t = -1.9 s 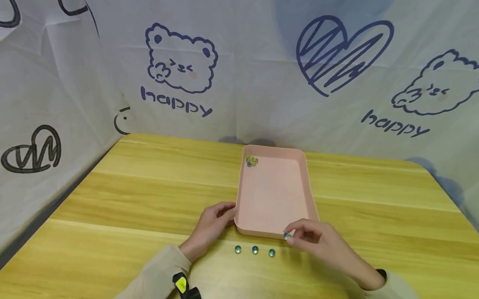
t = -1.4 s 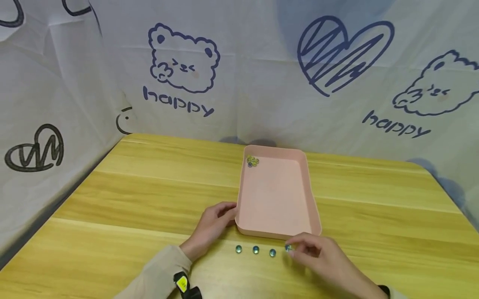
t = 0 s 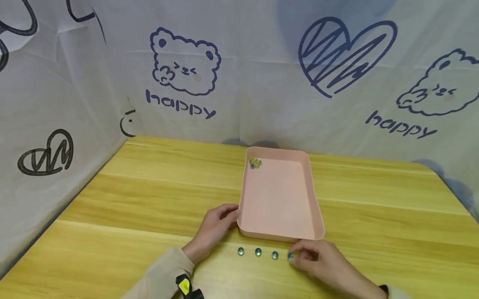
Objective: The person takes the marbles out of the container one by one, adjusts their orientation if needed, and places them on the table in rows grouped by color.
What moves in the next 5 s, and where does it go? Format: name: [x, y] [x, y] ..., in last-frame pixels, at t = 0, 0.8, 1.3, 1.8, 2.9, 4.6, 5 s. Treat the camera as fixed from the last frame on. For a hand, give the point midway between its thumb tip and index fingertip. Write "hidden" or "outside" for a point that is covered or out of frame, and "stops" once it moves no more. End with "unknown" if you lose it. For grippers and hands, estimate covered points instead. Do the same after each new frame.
right hand: [284, 252] [283, 251] [283, 251] [284, 251] [284, 251] [296, 240] [291, 203]

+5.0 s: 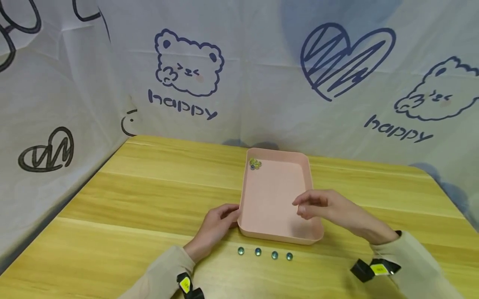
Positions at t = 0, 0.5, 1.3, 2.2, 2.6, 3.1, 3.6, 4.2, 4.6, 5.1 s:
right hand: [291, 204] [290, 172] [271, 152] [256, 166] [254, 167] [252, 168] stops

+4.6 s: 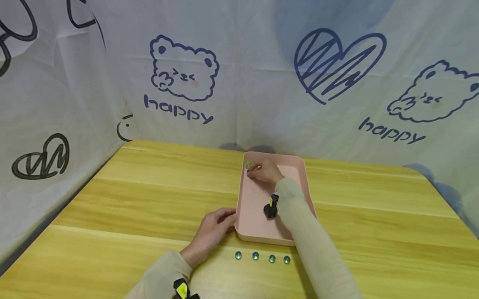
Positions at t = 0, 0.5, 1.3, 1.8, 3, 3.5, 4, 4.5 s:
blue glass marble: [249, 171] [249, 170] [251, 155] [253, 155] [273, 173] [277, 176] [278, 185] [281, 198]
right hand: [247, 171] [246, 171] [248, 157] [250, 158] [269, 173] [273, 176] [274, 186] [277, 197]

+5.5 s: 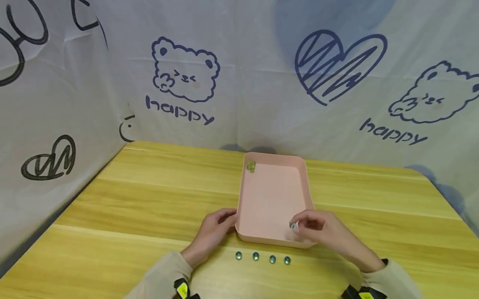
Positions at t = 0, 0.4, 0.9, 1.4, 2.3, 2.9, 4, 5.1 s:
blue glass marble: [293, 225] [292, 230] [299, 238] [300, 244] [304, 267] [307, 265] stops
right hand: [287, 222] [288, 226] [294, 235] [295, 239] [300, 262] [302, 259] stops

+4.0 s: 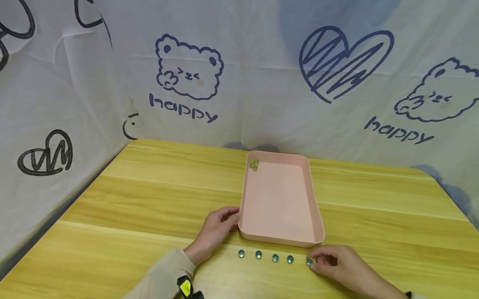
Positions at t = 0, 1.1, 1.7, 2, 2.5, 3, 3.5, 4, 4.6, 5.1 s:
right hand: [303, 257] [302, 257] [319, 248] [320, 216] [297, 167] [277, 150] [266, 152] [256, 163] [253, 166] [251, 168]

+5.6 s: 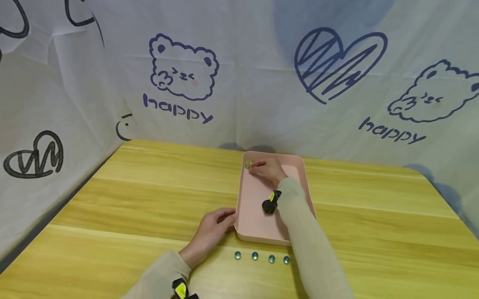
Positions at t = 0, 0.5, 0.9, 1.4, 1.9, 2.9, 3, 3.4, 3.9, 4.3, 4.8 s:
yellow glass marble: [251, 169] [251, 166] [250, 158] [249, 153] [253, 163] [252, 179] [251, 182] [250, 193] [250, 202] [244, 218] [244, 238]
right hand: [247, 167] [251, 164] [248, 159] [247, 153] [250, 162] [249, 178] [249, 180] [247, 190] [247, 199] [243, 214] [242, 235]

